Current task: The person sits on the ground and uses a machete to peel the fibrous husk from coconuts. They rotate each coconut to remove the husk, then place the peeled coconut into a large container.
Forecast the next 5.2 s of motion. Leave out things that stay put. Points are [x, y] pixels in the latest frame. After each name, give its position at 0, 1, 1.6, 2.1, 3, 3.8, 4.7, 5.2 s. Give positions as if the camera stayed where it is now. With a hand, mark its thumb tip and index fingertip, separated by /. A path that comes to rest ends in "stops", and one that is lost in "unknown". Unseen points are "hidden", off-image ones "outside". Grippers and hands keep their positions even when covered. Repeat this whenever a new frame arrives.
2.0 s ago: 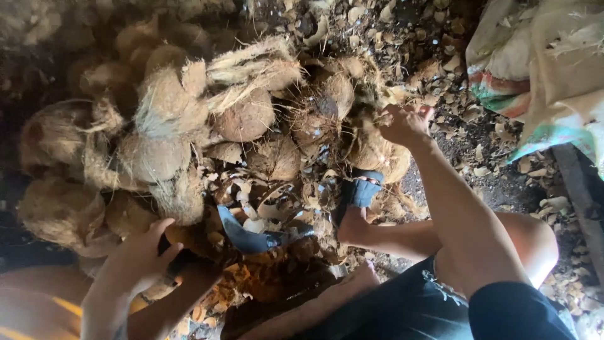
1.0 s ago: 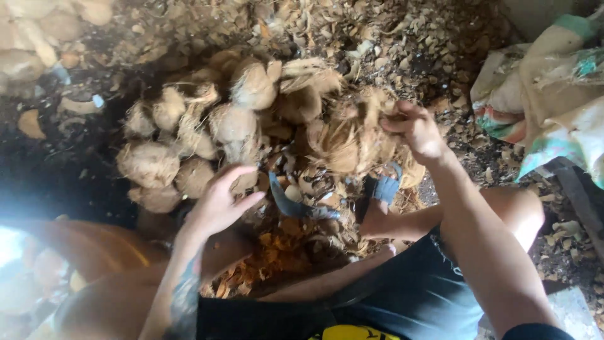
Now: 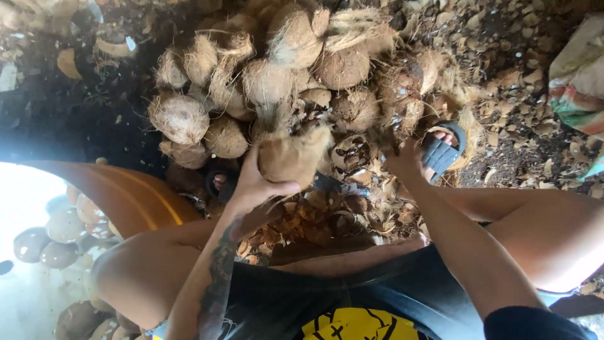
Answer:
brown coconut: [291, 159] [311, 188] [271, 165] [309, 185] [303, 186] [277, 166] [279, 173] [280, 172]
curved machete: [335, 187] [335, 187] [335, 187] [335, 187] [335, 187] [335, 187] [358, 184] [333, 225]
strip of coconut husk: hidden hidden [265, 133] [361, 114] [496, 80] hidden hidden hidden
left hand: [302, 189]/[274, 144] [318, 214]/[321, 163] [278, 186]/[276, 155] [287, 179]/[315, 157] [302, 192]/[310, 163] [251, 153]/[270, 147] [254, 151]/[268, 144] [261, 160]/[280, 157]
right hand: [378, 154]/[399, 142] [364, 119]/[350, 173] [259, 171]/[261, 128] [378, 105]/[362, 132] [449, 103]/[459, 97] [377, 160]/[382, 167] [360, 213]/[362, 205] [338, 250]/[335, 249]

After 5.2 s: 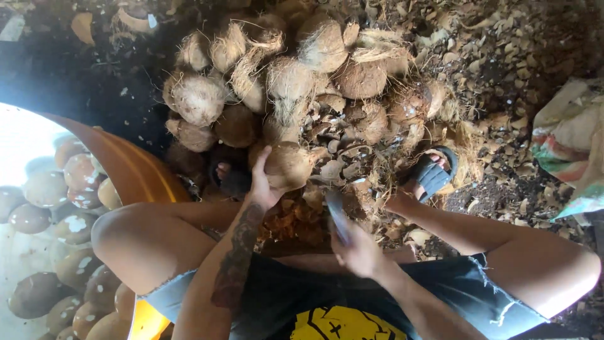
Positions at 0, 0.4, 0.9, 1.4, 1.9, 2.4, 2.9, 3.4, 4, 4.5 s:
brown coconut: [287, 165] [290, 170] [290, 163] [288, 171] [293, 177] [295, 177] [289, 178] [288, 174] [294, 178] [286, 174]
curved machete: [338, 217] [418, 241] [407, 192] [351, 213] [341, 208] [348, 205] [326, 205] [326, 205] [348, 213] [331, 209]
right hand: [337, 244]/[335, 242] [341, 249]/[350, 255] [354, 271]/[364, 269] [336, 254]/[338, 252] [332, 254]/[336, 258] [343, 243]/[343, 253] [333, 252]/[333, 254] [328, 242]/[328, 245] [341, 248]/[341, 251] [335, 245]/[335, 248]

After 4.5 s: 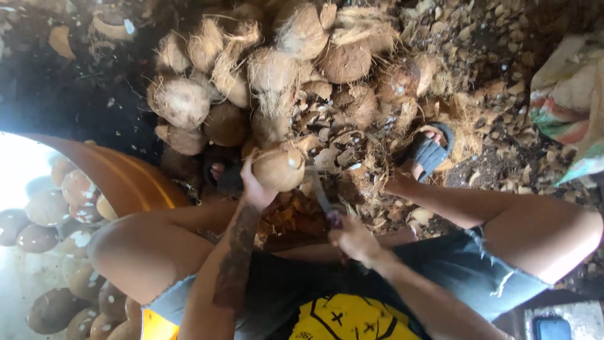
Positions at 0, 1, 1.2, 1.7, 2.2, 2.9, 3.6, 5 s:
curved machete: [323, 199] [370, 221] [344, 204] [339, 208] [324, 206] [339, 187] [365, 202] [318, 199]
left hand: [255, 148]/[271, 146] [258, 149]/[276, 144] [251, 147]/[271, 142] [254, 146]/[270, 142] [267, 154]/[277, 151] [248, 147]/[273, 142] [263, 155]/[271, 145] [260, 146]/[284, 149]
right hand: [334, 233]/[335, 236] [356, 262]/[352, 265] [342, 239]/[341, 244] [338, 235]/[338, 244] [335, 244]/[331, 247] [338, 233]/[340, 243] [345, 233]/[337, 233] [332, 236]/[330, 225]

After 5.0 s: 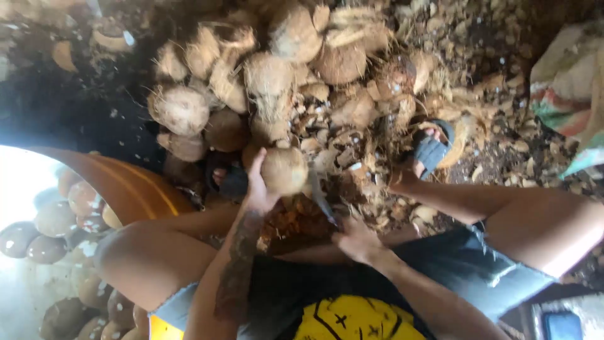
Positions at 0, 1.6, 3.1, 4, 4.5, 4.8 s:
brown coconut: [283, 171] [285, 176] [277, 164] [288, 173] [297, 178] [293, 170]
curved machete: [321, 198] [332, 204] [319, 198] [378, 239] [333, 236] [338, 193]
left hand: [262, 148]/[286, 150] [270, 153]/[280, 154] [256, 146]/[273, 142] [279, 150]/[286, 156] [302, 168]/[297, 151] [294, 164]/[291, 143]
right hand: [336, 235]/[333, 224] [341, 236]/[341, 239] [331, 238]/[339, 239] [345, 258]/[344, 239] [357, 247]/[350, 237] [352, 234]/[352, 227]

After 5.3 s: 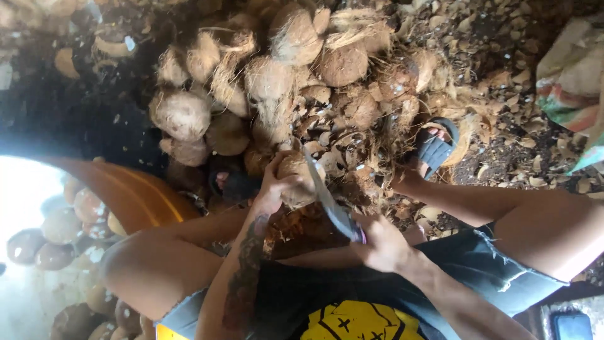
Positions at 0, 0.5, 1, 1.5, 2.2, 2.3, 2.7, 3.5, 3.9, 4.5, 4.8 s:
brown coconut: [297, 179] [299, 180] [299, 181] [288, 168] outside outside outside outside outside stops
curved machete: [329, 201] [339, 197] [341, 200] [357, 183] outside outside outside outside outside stops
left hand: [307, 181]/[298, 154] [282, 164]/[290, 149] [283, 164]/[302, 156] [257, 150]/[283, 142] outside outside outside outside outside stops
right hand: [354, 244]/[352, 235] [356, 238]/[354, 232] [363, 245]/[364, 242] [369, 221]/[365, 218] outside outside outside outside outside stops

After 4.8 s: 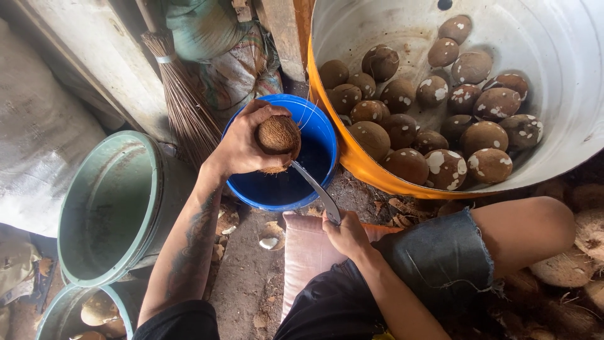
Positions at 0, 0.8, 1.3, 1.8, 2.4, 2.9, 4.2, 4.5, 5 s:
left hand: [291, 159]/[290, 110] [290, 162]/[291, 112] [289, 166]/[291, 114] [289, 166]/[293, 115] [290, 167]/[294, 116] [291, 169]/[295, 116] [294, 169]/[305, 116] [295, 168]/[306, 116] [295, 174]/[307, 118]

